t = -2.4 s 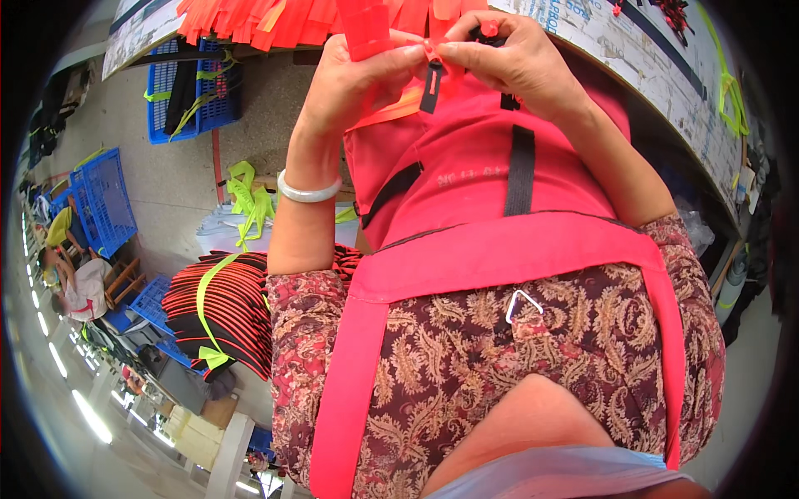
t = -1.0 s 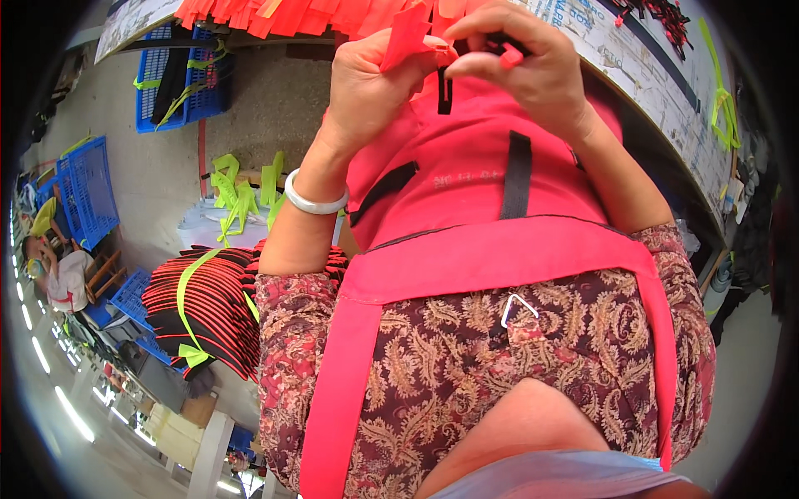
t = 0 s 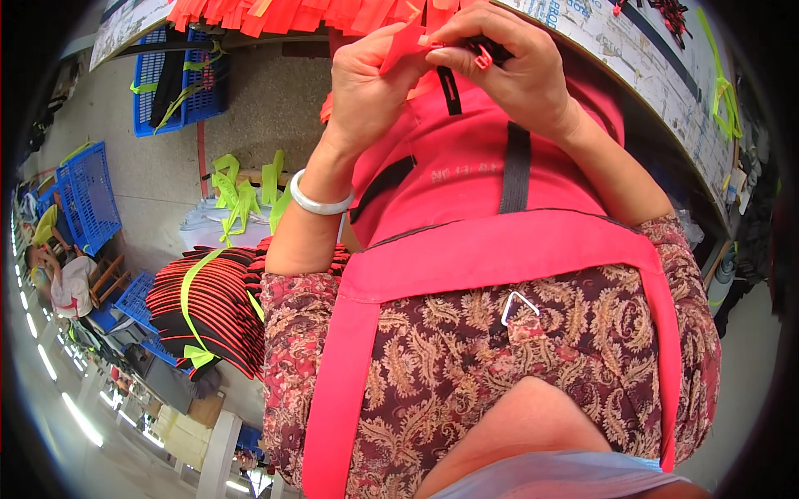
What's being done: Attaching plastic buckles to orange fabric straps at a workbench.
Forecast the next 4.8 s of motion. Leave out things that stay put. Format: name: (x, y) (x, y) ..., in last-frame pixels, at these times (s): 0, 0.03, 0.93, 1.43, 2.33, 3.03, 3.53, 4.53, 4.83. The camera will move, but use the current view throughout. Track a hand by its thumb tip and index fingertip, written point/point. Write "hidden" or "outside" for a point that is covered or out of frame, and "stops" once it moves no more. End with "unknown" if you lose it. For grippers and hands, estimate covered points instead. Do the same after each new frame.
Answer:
bunch of orange straps: (402, 45) (404, 44) (399, 30) (479, 80) (499, 15) (449, 6) (442, 6) (435, 18) (453, 21)
orange fabric strap: (427, 44) (429, 44) (432, 39) (523, 79) (541, 81) (492, 79) (474, 81) stops
red buckle with black tab: (448, 85) (450, 87) (445, 81) (516, 55) (529, 60) (483, 67) (489, 63) (494, 63) (499, 66)
handful of red and black buckles: (488, 55) (489, 55) (492, 49) (553, 40) (584, 51) (542, 63) (547, 56) (557, 55) (556, 55)
left hand: (436, 58)/(440, 43) (436, 58)/(441, 43) (429, 50)/(437, 44) (501, 37)/(513, 40) (538, 33)/(539, 31) (500, 26)/(499, 25) (493, 25)/(496, 27) (493, 36)/(492, 30) (497, 43)/(500, 38)
right hand: (442, 53)/(447, 39) (442, 54)/(447, 39) (446, 39)/(448, 30) (520, 31)/(521, 40) (550, 44)/(545, 51) (501, 58)/(501, 59) (504, 48)/(503, 39) (511, 47)/(506, 38) (516, 49)/(510, 34)

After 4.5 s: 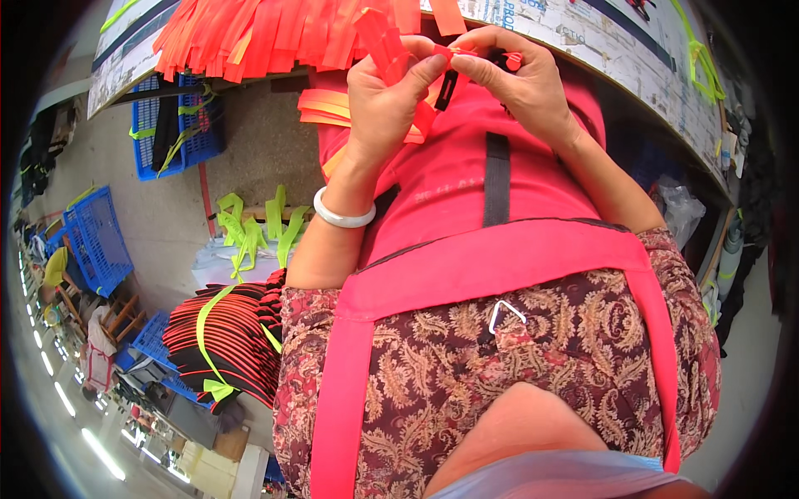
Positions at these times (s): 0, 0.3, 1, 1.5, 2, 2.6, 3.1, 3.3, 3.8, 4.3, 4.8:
bunch of orange straps: (385, 50) (402, 50) (423, 54) (415, 50) (396, 47) (381, 47) (388, 47) (385, 48) (381, 48) (386, 49) (403, 53)
orange fabric strap: (428, 110) (429, 110) (466, 72) (467, 76) (463, 77) (462, 86) (465, 86) (464, 85) (462, 85) (463, 89) (457, 77)
red buckle with black tab: (448, 82) (452, 85) (457, 85) (455, 79) (453, 84) (444, 86) (451, 87) (448, 86) (445, 84) (445, 90) (434, 93)
handful of red and black buckles: (508, 61) (505, 61) (506, 58) (507, 58) (500, 59) (501, 64) (499, 61) (500, 60) (500, 60) (510, 118) (502, 63)
left hand: (441, 56)/(441, 50) (447, 63)/(450, 56) (451, 58)/(456, 45) (451, 58)/(453, 50) (446, 58)/(449, 49) (431, 57)/(443, 52) (437, 63)/(445, 56) (435, 57)/(443, 51) (432, 55)/(440, 49) (431, 62)/(439, 55) (443, 74)/(446, 67)
right hand: (461, 64)/(457, 54) (464, 66)/(458, 51) (468, 50)/(464, 39) (472, 50)/(462, 42) (458, 54)/(450, 42) (460, 59)/(460, 57) (462, 56)/(461, 60) (460, 56)/(460, 58) (459, 58)/(461, 61) (459, 60)/(459, 66) (459, 62)/(454, 58)

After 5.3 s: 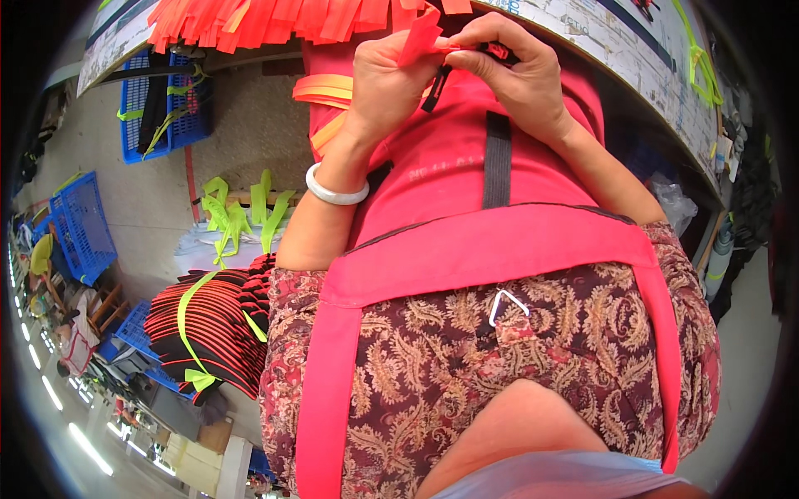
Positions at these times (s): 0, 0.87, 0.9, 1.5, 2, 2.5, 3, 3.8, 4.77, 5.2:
bunch of orange straps: (418, 40) (421, 41) (420, 43) (171, 38) (110, 226) hidden hidden (363, 26) (367, 23) (367, 32)
orange fabric strap: (447, 50) (448, 46) (448, 47) outside hidden hidden hidden hidden hidden hidden
red buckle with black tab: (437, 85) (432, 81) (434, 83) outside hidden hidden hidden hidden hidden hidden
handful of red and black buckles: (497, 52) (489, 48) (489, 49) (686, 97) hidden hidden hidden (481, 60) (452, 8) (449, 10)
red buckle with black tab: hidden hidden hidden hidden hidden hidden hidden (408, 14) (453, 41) (448, 41)
left hand: (442, 55)/(450, 42) (435, 46)/(449, 44) (435, 45)/(446, 42) outside (109, 406)/(90, 406) unknown
right hand: (454, 60)/(453, 44) (449, 58)/(450, 45) (446, 57)/(449, 46) outside (708, 58)/(706, 43) unknown

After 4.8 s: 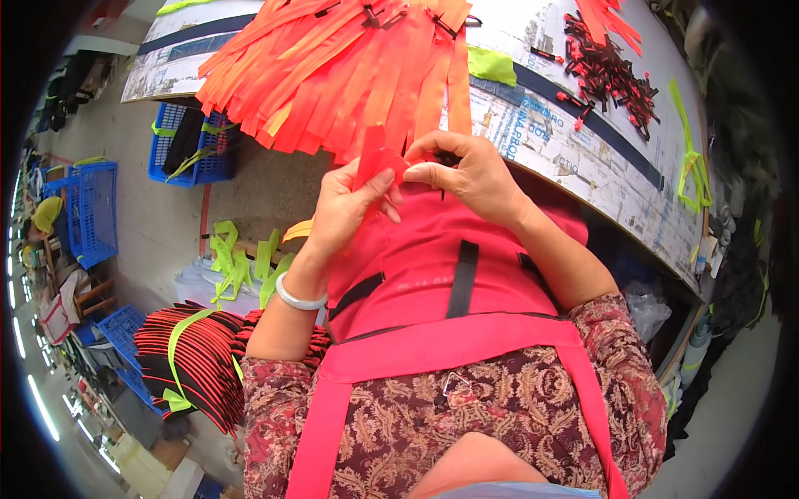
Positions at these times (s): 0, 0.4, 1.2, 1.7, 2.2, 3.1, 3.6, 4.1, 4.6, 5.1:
bunch of orange straps: (375, 162) (374, 173) (347, 170) (357, 175) (368, 182) (329, 161) (328, 165) (340, 169) (353, 191) (347, 191)
handful of red and black buckles: (447, 158) (444, 160) (429, 184) (452, 207) (452, 215) (453, 201) (439, 175) (437, 173) (427, 196) (428, 197)
orange fabric strap: (398, 168) (396, 170) (381, 210) (382, 191) (392, 176) (400, 169) (394, 194) (386, 189) (378, 190) (376, 193)
red buckle with black tab: (442, 191) (438, 191) (434, 220) (427, 189) (423, 199) (389, 188) (385, 206) (402, 190) (390, 211) (387, 217)
left hand: (390, 172)/(402, 173) (391, 175)/(394, 170) (388, 181)/(388, 184) (383, 169)/(387, 172) (397, 182)/(404, 179) (377, 168)/(382, 158) (374, 177)/(384, 175) (385, 187)/(391, 182) (387, 197)/(391, 191) (388, 198)/(392, 194)
right hand: (415, 171)/(415, 165) (411, 169)/(409, 166) (405, 186)/(404, 188) (419, 156)/(407, 157) (415, 169)/(409, 170) (426, 139)/(420, 138) (400, 184)/(403, 183) (403, 174)/(400, 168) (389, 201)/(388, 187) (390, 202)/(391, 190)

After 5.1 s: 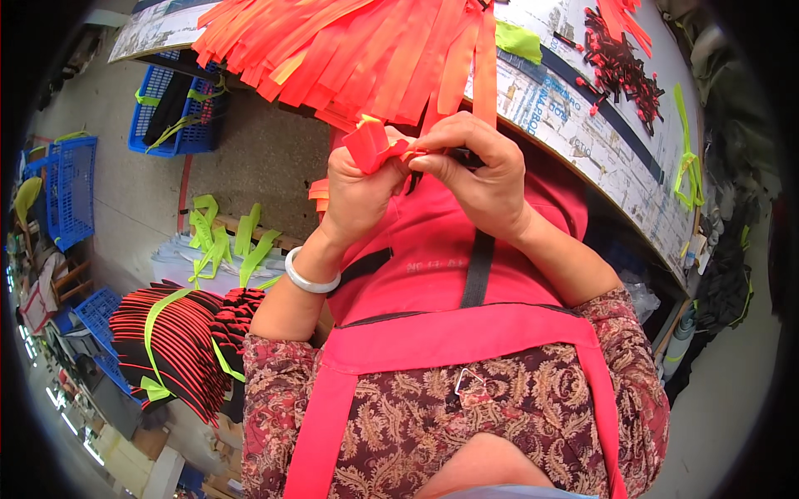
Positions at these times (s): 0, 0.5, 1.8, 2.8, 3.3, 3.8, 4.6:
bunch of orange straps: (367, 146) (373, 150) (384, 144) (404, 149) (368, 123) (285, 107) (376, 128)
handful of red and black buckles: (464, 157) (466, 163) (463, 153) (469, 148) (466, 146) (463, 137) (459, 124)
orange fabric strap: (402, 150) (403, 151) (415, 143) (431, 138) (413, 163) (436, 54) (401, 37)
red buckle with black tab: (413, 177) (413, 176) (413, 174) (420, 173) (423, 168) (421, 95) outside
left hand: (413, 157)/(419, 152) (417, 157)/(419, 151) (418, 154)/(421, 148) (428, 150)/(436, 145) (415, 140)/(415, 138) (343, 101)/(344, 97) (385, 129)/(411, 147)
right hand: (420, 161)/(423, 146) (417, 163)/(419, 144) (419, 157)/(423, 144) (426, 150)/(432, 141) (426, 152)/(432, 145) (405, 104)/(407, 93) (420, 132)/(419, 123)

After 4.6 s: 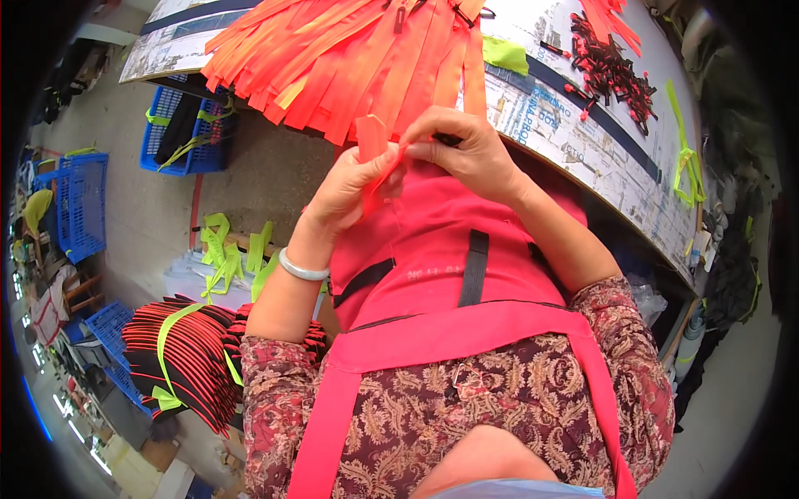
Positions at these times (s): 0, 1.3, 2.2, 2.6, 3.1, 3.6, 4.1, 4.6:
bunch of orange straps: (372, 147) (329, 184) (363, 164) (370, 172) (327, 198) (357, 168) stops
handful of red and black buckles: (447, 140) (429, 172) (470, 192) (471, 203) (467, 207) (468, 206) (468, 222) (460, 213)
orange fabric strap: (390, 168) hidden (397, 165) (405, 178) (400, 175) (419, 169) (391, 212) (396, 191)
red buckle with black tab: hidden hidden (439, 175) (444, 190) (434, 193) (412, 186) (406, 203) (407, 190)
left hand: (380, 148)/(405, 164) (418, 166)/(420, 165) (400, 157)/(401, 133) (407, 167)/(414, 158) (411, 172)/(418, 165) (396, 164)/(405, 161) (393, 175)/(404, 175) (400, 172)/(407, 169)
right hand: (411, 149)/(411, 141) (411, 174)/(405, 156) (443, 147)/(423, 145) (428, 159)/(427, 162) (423, 162)/(421, 161) (430, 157)/(423, 158) (418, 185)/(421, 185) (421, 166)/(419, 165)

